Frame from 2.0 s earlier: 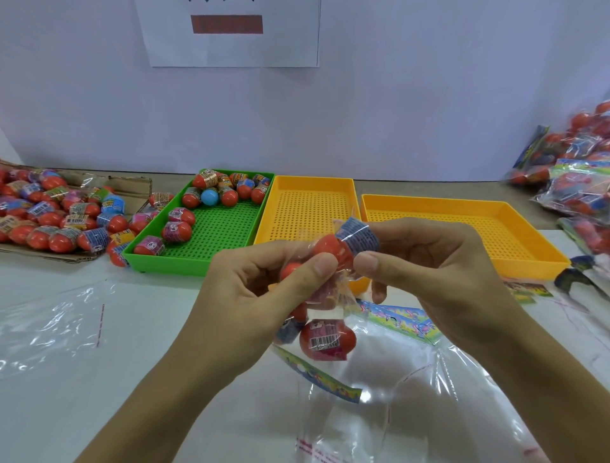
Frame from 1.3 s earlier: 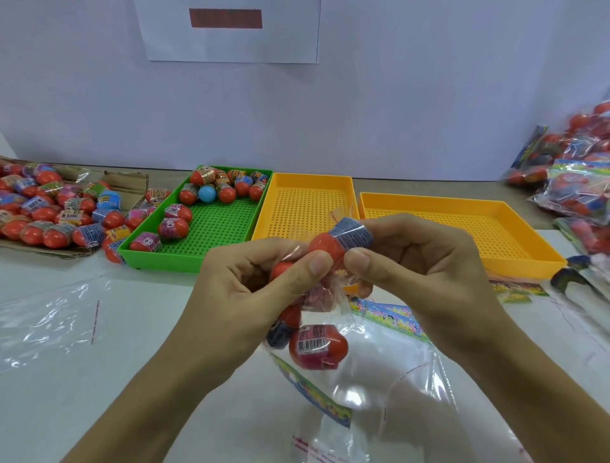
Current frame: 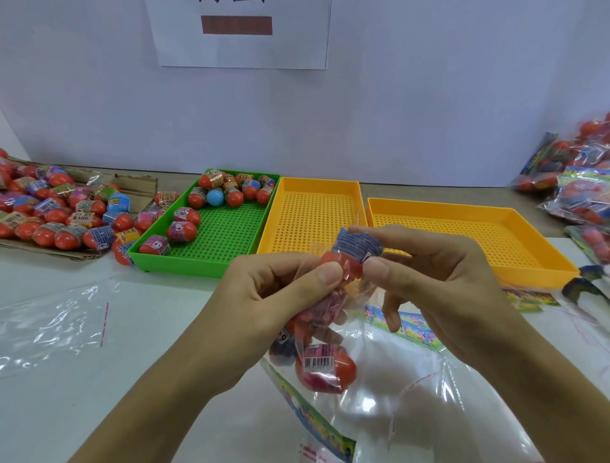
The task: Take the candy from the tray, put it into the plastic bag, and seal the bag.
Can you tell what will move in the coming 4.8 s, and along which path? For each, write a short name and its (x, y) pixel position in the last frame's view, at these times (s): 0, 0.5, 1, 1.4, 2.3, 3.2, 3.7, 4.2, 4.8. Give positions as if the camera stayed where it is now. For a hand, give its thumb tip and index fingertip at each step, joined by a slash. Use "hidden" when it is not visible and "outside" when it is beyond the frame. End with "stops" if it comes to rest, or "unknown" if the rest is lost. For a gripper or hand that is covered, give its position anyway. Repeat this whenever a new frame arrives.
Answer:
clear plastic bag of candy eggs with colorful header: (316, 344) (312, 343) (308, 350) (305, 347) (300, 315) (248, 249) (275, 268) (295, 294) (285, 274)
red candy egg with blue wrapper: (351, 255) (345, 255) (351, 266) (364, 270) (398, 237) (402, 238) stops
red candy egg with orange wrapper: (265, 195) (265, 195) (265, 195) (265, 195) (265, 195) (258, 181) (291, 170) (311, 228) (298, 233)
thin clear adhesive backing strip: hidden hidden hidden hidden (326, 239) (258, 196) (267, 199) (271, 195) (277, 190)
left hand: (333, 270)/(349, 281) (336, 281)/(351, 294) (341, 284)/(349, 295) (342, 282)/(345, 292) (315, 255)/(314, 268) (278, 236)/(243, 217) (305, 260)/(288, 227) (325, 278)/(315, 234) (299, 236)/(301, 217)
right hand: (371, 259)/(348, 227) (372, 265)/(347, 230) (353, 287)/(344, 246) (352, 299)/(367, 256) (389, 248)/(395, 219) (253, 182)/(256, 175) (299, 188)/(306, 155) (310, 237)/(312, 218) (341, 184)/(338, 190)

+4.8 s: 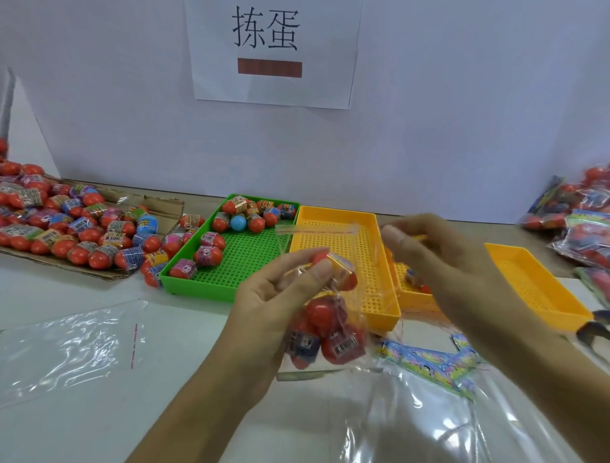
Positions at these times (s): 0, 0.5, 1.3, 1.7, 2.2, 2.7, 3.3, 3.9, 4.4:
clear plastic bag of candy eggs with colorful header: (322, 310) (351, 328) (360, 332) (357, 321) (360, 328) (358, 335) (363, 329) (346, 375) (340, 413)
red candy egg with orange wrapper: (335, 271) (360, 291) (379, 306) (379, 296) (373, 300) (369, 328) (381, 330) (369, 387) (356, 423)
thin clear adhesive backing strip: (317, 230) (356, 250) (366, 261) (371, 241) (364, 250) (349, 261) (363, 248) (370, 284) (371, 312)
left hand: (340, 276)/(335, 255) (363, 335)/(359, 270) (379, 320)/(361, 298) (381, 333)/(353, 281) (378, 337)/(348, 285) (372, 314)/(349, 311) (335, 267)/(356, 262) (352, 294)/(366, 290) (386, 333)/(393, 337)
right hand: (384, 233)/(372, 233) (371, 284)/(352, 281) (389, 287)/(362, 281) (393, 276)/(371, 289) (397, 283)/(374, 288) (379, 291)/(364, 286) (390, 292)/(372, 301) (397, 292)/(413, 279) (370, 316)/(369, 301)

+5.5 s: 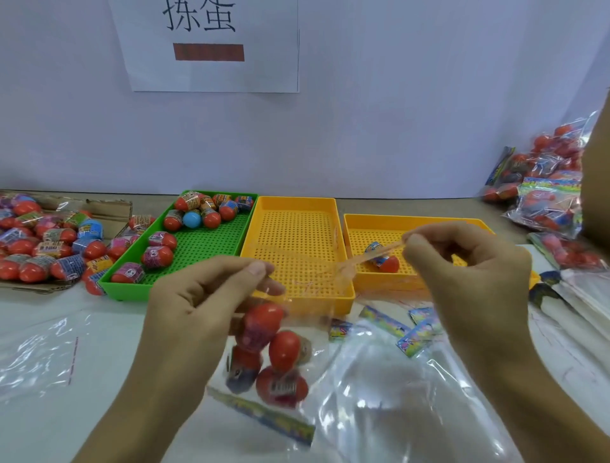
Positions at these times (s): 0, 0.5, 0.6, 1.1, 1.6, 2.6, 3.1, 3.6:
clear plastic bag of candy eggs with colorful header: (272, 348) (252, 300) (257, 305) (299, 314) (327, 328) (332, 341) (331, 334) (325, 331)
red candy egg with orange wrapper: (290, 350) (258, 294) (267, 299) (310, 315) (339, 324) (340, 305) stops
left hand: (266, 269)/(276, 267) (189, 240)/(212, 236) (197, 241)/(219, 239) (245, 261)/(268, 256) (295, 272)/(288, 255) (276, 287)/(299, 251) unknown

